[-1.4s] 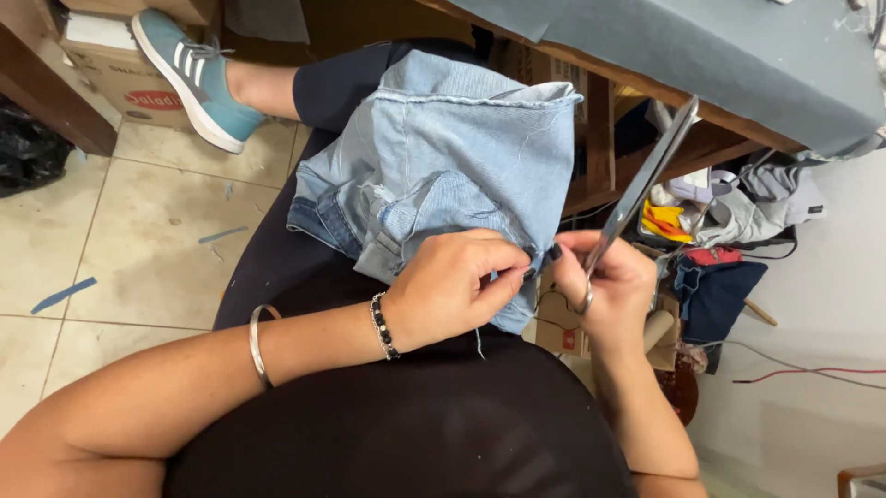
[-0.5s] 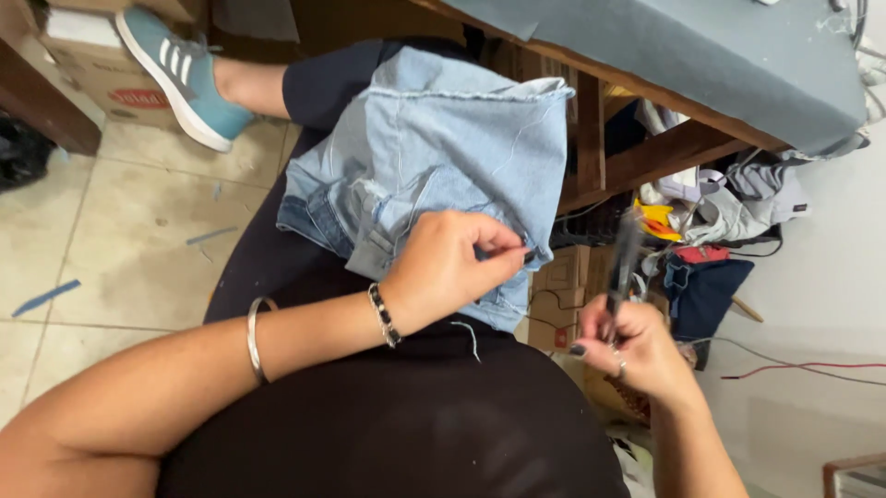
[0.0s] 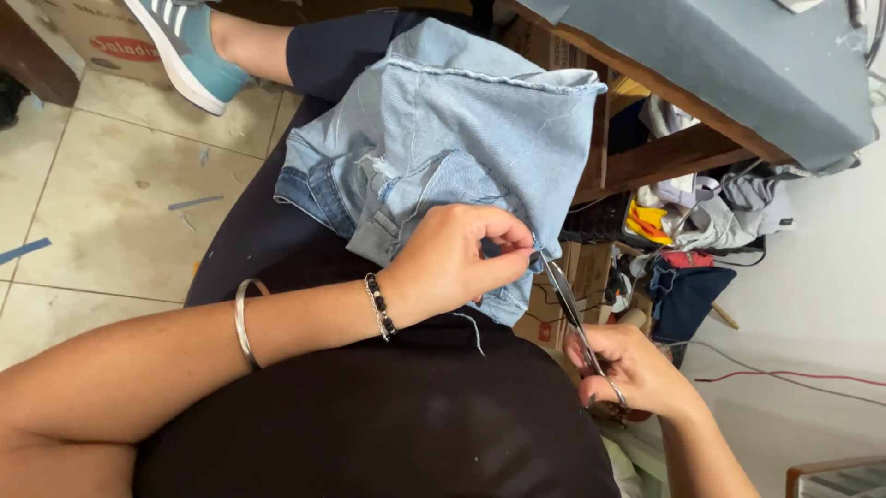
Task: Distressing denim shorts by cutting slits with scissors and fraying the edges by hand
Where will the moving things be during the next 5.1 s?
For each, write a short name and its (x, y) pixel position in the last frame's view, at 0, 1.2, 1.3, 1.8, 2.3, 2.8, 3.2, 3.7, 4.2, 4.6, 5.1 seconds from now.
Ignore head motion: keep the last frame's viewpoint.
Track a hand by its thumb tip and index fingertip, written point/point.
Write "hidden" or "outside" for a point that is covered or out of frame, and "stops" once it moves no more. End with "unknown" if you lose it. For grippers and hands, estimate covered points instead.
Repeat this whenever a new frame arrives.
metal scissors: (574, 321) (608, 198) (606, 217) (620, 217) (590, 317) (590, 311) (611, 312) (607, 200) (609, 211) (595, 320) (591, 315)
left hand: (524, 255)/(528, 261) (525, 256)/(517, 255) (522, 258)/(515, 257) (532, 258)/(535, 257) (528, 261)/(525, 271) (525, 262)/(518, 274) (523, 262)/(511, 277) (518, 257)/(511, 264) (525, 253)/(524, 257) stops
right hand: (581, 394)/(593, 372) (550, 236)/(558, 226) (544, 252)/(557, 239) (556, 257)/(562, 248) (607, 401)/(619, 375) (593, 386)/(615, 362) (599, 383)/(633, 370) (542, 238)/(554, 223) (546, 258)/(556, 248) (612, 406)/(620, 375) (594, 394)/(629, 369)

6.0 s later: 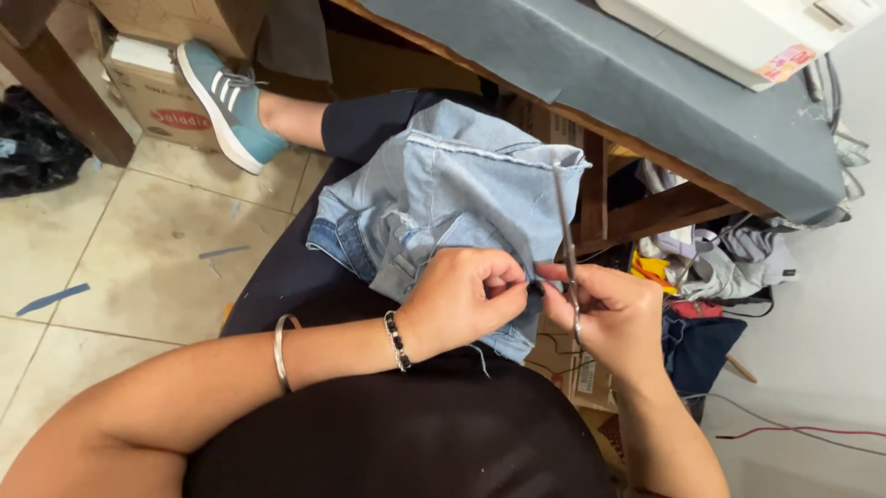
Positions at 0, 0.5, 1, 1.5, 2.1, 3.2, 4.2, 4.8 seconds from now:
metal scissors: (569, 252) (574, 250) (589, 255) (593, 359) (584, 345) (592, 247) (570, 256) (574, 258)
left hand: (528, 291)/(521, 294) (517, 289)/(515, 292) (524, 290)/(524, 291) (519, 297)/(521, 302) (512, 299)/(504, 310) (511, 303)/(516, 295) (455, 244)/(456, 236) (505, 285)/(500, 290)
right hand: (539, 290)/(546, 269) (541, 274)/(542, 270) (544, 283)/(547, 278) (617, 434)/(614, 404) (588, 408)/(616, 389) (544, 284)/(549, 276) (525, 297)/(533, 289) (528, 294)/(540, 274)

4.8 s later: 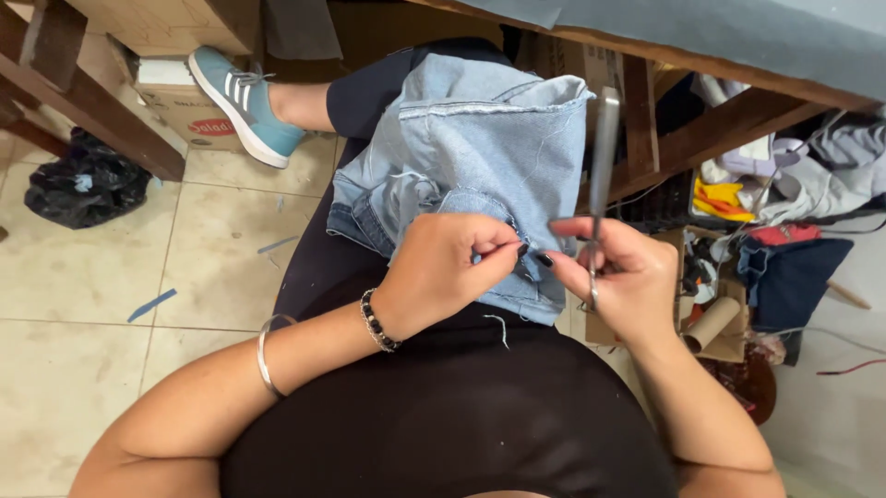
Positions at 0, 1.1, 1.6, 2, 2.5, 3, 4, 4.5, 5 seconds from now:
light blue denim shorts: (468, 180) (446, 184) (448, 183) (459, 184) (465, 184) (464, 179) (446, 186) (442, 184) (450, 181)
metal scissors: (598, 208) (593, 302) (610, 299) (543, 209) (532, 205) (547, 214) (596, 301) (601, 300) (610, 253)
left hand: (517, 249)/(513, 255) (503, 261)/(502, 270) (502, 265)/(499, 276) (502, 266)/(508, 262) (504, 240)/(496, 258) (497, 245)/(491, 269) (504, 253)/(474, 279) (505, 252)/(468, 278) (508, 250)/(507, 261)
right hand: (551, 254)/(561, 231) (630, 376)/(639, 350) (618, 373)/(637, 345) (519, 246)/(529, 233) (511, 237)/(519, 223) (520, 257)/(524, 238) (634, 381)/(643, 350) (612, 367)/(641, 343) (550, 319)/(571, 246)

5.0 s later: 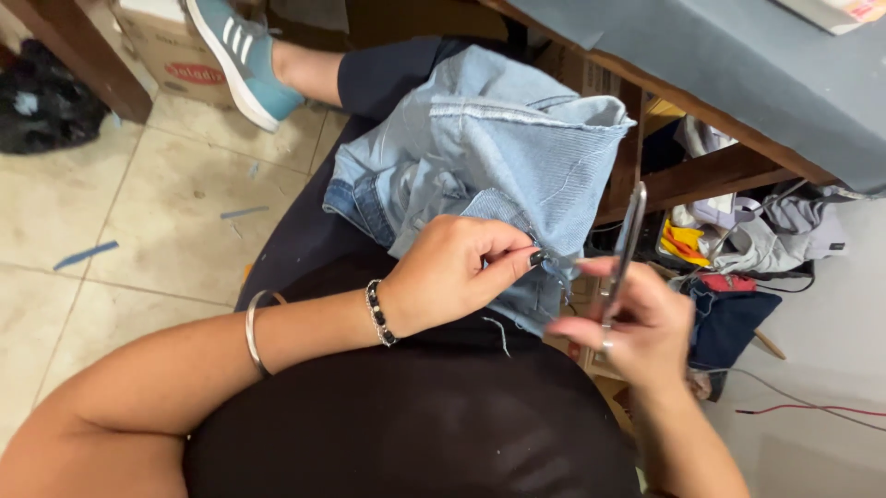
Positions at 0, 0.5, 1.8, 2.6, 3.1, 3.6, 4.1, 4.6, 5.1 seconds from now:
light blue denim shorts: (482, 177) (498, 183) (512, 194) (498, 190) (500, 190) (500, 187) (492, 186) stops
metal scissors: (619, 274) (644, 227) (611, 270) (611, 270) (617, 273) (604, 260) (612, 260) (611, 269) (618, 272)
left hand: (529, 255)/(525, 267) (542, 238)/(535, 224) (591, 225)/(606, 213) (589, 231)/(599, 216) (584, 228)/(593, 218) (565, 225)/(562, 218) (568, 225)/(558, 215) (561, 217)/(560, 215) (547, 221)/(549, 215)
right hand: (551, 330)/(581, 262) (586, 258)/(588, 261) (586, 329)/(622, 306) (586, 338)/(624, 300) (603, 333)/(641, 321) (597, 336)/(639, 302) (605, 329)/(658, 307) (599, 342)/(629, 297) (611, 333)/(660, 307)

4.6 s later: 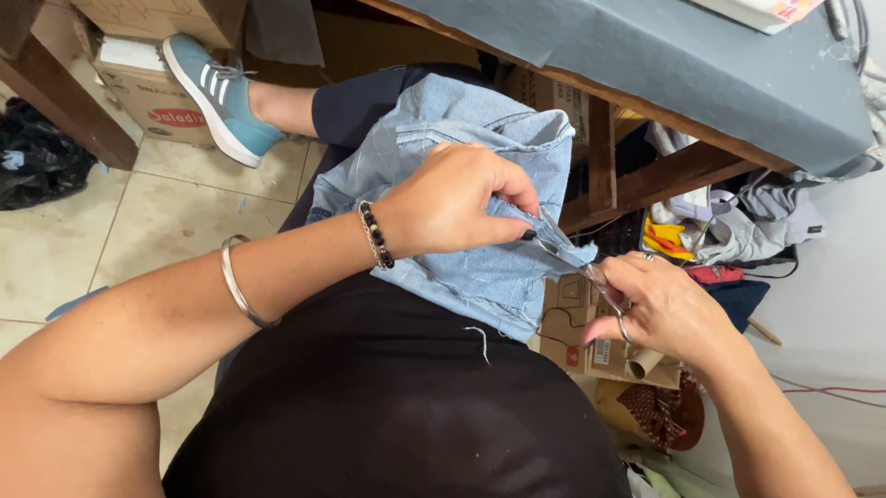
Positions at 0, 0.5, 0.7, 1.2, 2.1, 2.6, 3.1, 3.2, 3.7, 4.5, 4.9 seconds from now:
metal scissors: (588, 270) (596, 272) (591, 268) (591, 272) (586, 270) (580, 262) (579, 264) (576, 260) (578, 263) (565, 255) (565, 253)
left hand: (530, 225)/(530, 222) (517, 229)/(518, 224) (518, 231)/(519, 226) (513, 233)/(507, 231) (517, 232)/(524, 233) (514, 237)/(520, 235) (509, 236)/(515, 227) (519, 239)/(515, 233) (504, 238)/(517, 231) (518, 248)/(512, 237) (516, 250)/(509, 238)
right hand: (584, 342)/(609, 295) (595, 332)/(639, 302) (584, 329)/(621, 288) (587, 332)/(631, 297) (583, 338)/(617, 289) (577, 329)/(618, 280) (577, 321)/(619, 283) (568, 326)/(609, 278) (574, 318)/(616, 279) (559, 322)/(596, 265) (560, 316)/(597, 266)

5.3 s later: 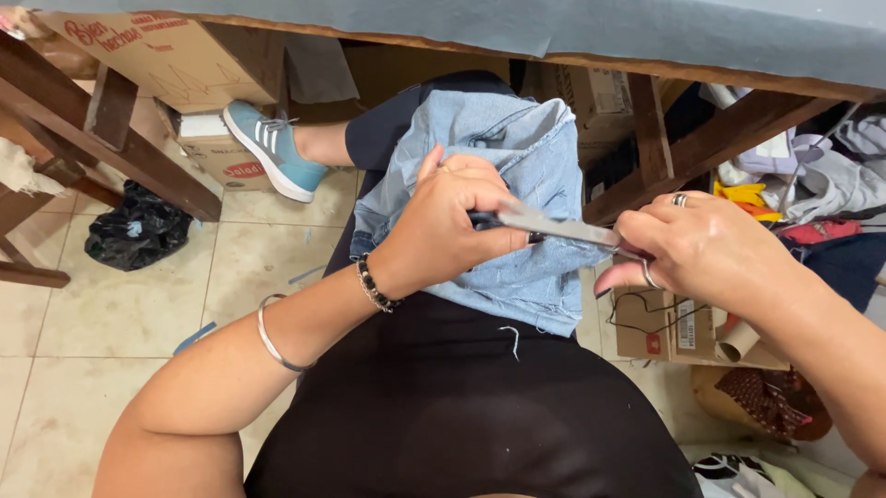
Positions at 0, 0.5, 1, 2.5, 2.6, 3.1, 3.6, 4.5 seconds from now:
light blue denim shorts: (479, 210) (497, 208) (510, 196) (483, 203) (483, 203) (471, 210) (462, 220) (464, 220)
metal scissors: (595, 235) (672, 177) (695, 116) (704, 261) (697, 299) (657, 333) (684, 323) (635, 316)
left hand: (527, 240)/(517, 239) (509, 188)/(510, 180) (501, 150)/(497, 131) (469, 309)/(449, 329) (488, 305)/(476, 330) (496, 272)/(492, 274) (531, 302)/(535, 319) (521, 313)/(524, 321)
right hand: (603, 291)/(633, 243) (595, 231)/(616, 211) (600, 162)/(625, 160) (671, 354)/(650, 316) (697, 396)/(661, 343) (708, 402)/(694, 384) (735, 401)/(744, 374) (696, 387)/(692, 346)

